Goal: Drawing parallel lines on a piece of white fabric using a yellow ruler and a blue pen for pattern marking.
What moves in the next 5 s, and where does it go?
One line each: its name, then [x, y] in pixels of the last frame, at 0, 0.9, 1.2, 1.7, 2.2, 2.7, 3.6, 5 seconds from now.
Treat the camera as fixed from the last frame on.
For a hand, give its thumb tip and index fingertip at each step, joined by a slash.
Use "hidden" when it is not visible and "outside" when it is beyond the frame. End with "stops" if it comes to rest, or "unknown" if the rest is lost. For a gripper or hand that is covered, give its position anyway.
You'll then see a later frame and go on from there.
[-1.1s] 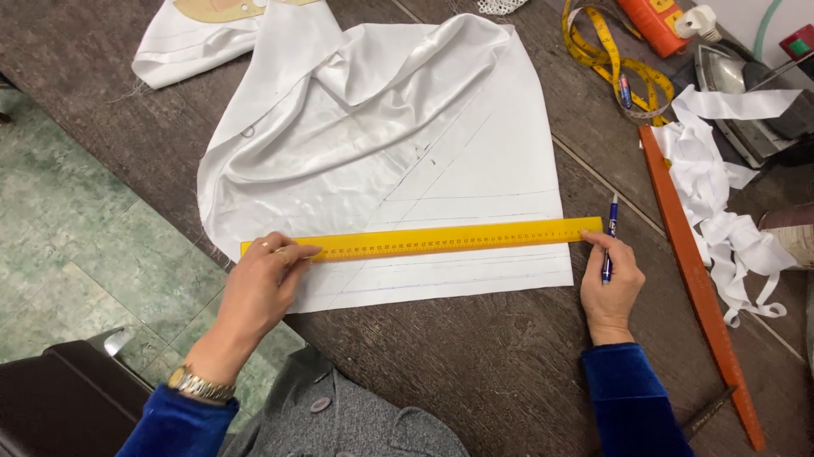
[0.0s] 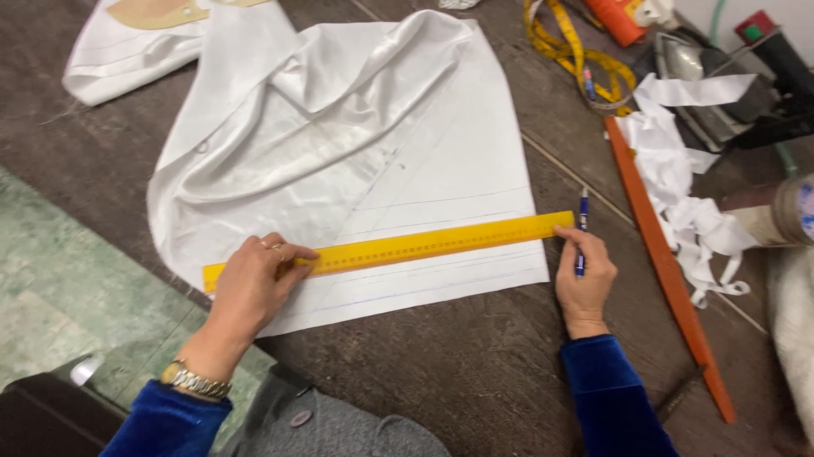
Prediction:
blue pen: [581, 231] [583, 231] [583, 232] [597, 235] [616, 230] [608, 211] [582, 216] [582, 216]
left hand: [308, 268]/[313, 259] [320, 269]/[351, 264] [321, 268]/[354, 264] [322, 269]/[353, 265] [324, 268]/[354, 265] [323, 269]/[355, 263] [328, 270]/[357, 259] [325, 392]/[346, 369]
right hand: [573, 237]/[558, 232] [572, 238]/[558, 232] [571, 239]/[558, 232] [580, 239]/[573, 229] [589, 236]/[588, 226] [608, 233]/[594, 216] [672, 285]/[666, 278] [685, 405]/[690, 412]

